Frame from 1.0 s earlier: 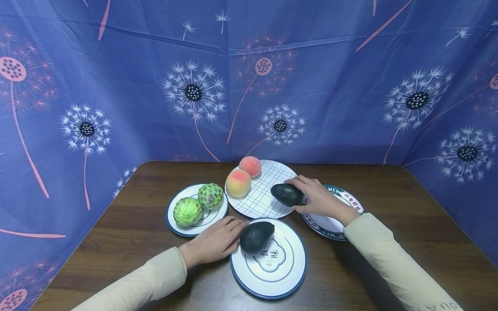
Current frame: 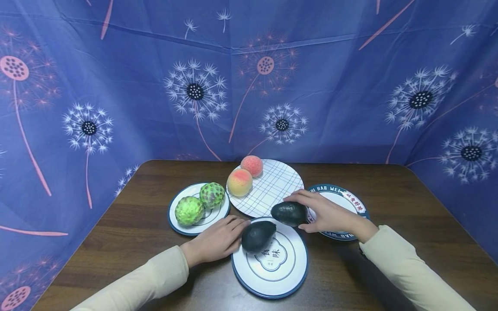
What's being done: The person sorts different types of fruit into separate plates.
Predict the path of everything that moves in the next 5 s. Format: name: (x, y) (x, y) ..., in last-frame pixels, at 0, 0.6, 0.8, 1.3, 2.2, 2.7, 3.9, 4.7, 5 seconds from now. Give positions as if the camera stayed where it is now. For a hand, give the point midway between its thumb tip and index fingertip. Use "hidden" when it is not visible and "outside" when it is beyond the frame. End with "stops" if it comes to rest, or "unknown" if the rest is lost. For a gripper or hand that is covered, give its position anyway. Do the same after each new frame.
dark green avocado: (289, 213) (289, 227) (290, 232) (286, 245) (282, 258) stops
right hand: (296, 217) (298, 229) (297, 235) (294, 247) (288, 259) (287, 258) (300, 241) (330, 204) (344, 198)

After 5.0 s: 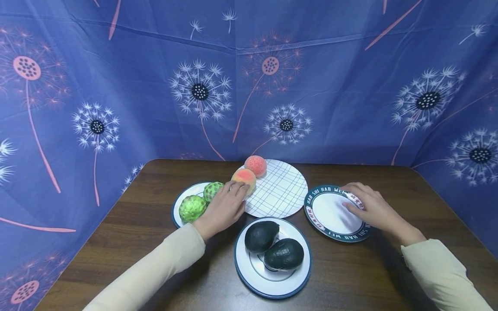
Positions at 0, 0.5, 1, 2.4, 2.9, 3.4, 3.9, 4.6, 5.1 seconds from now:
large yellow-pink peach: (244, 181) (244, 181) (245, 182) (246, 182) (247, 181) (250, 180) (258, 179) (284, 180) (309, 187)
left hand: (251, 196) (250, 181) (249, 179) (253, 181) (254, 183) (258, 183) (267, 182) (294, 183) (317, 191)
right hand: (348, 199) (362, 201) (366, 204) stops

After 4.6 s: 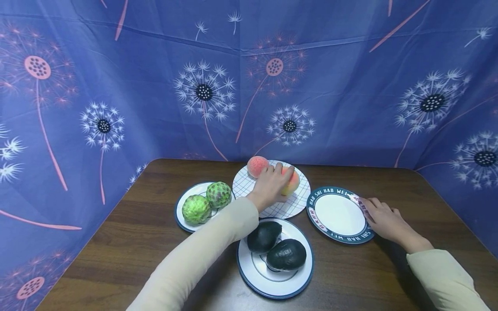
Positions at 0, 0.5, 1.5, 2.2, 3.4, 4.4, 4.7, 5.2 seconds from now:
large yellow-pink peach: (287, 181) (311, 187) (340, 193) (348, 200) (346, 205) stops
left hand: (296, 184) (319, 192) (349, 199) (358, 206) (355, 208) (352, 204) (350, 203) (342, 197)

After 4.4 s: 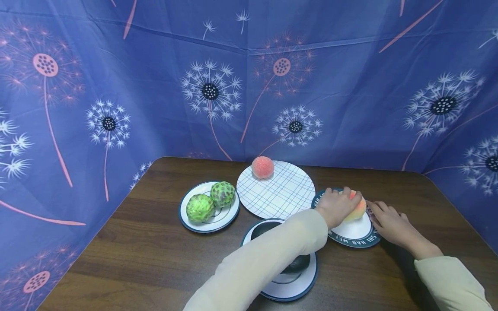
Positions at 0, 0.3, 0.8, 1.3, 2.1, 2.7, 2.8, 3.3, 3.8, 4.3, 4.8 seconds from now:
left hand: (358, 207) (356, 206) (348, 200) (320, 185) (282, 168) (274, 168) stops

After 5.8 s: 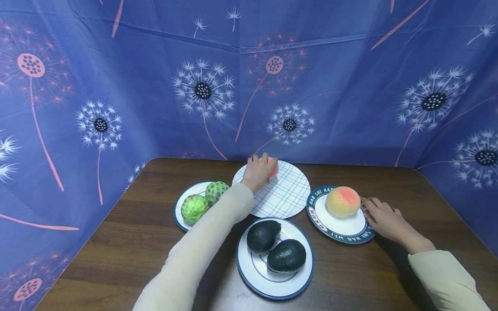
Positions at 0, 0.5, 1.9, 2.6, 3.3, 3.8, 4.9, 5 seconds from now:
small pink peach: (270, 168) (284, 172) (323, 201) (330, 213) (334, 215) stops
left hand: (278, 170) (291, 176) (333, 209) (341, 221) (345, 223) (344, 223) (341, 220) (341, 220)

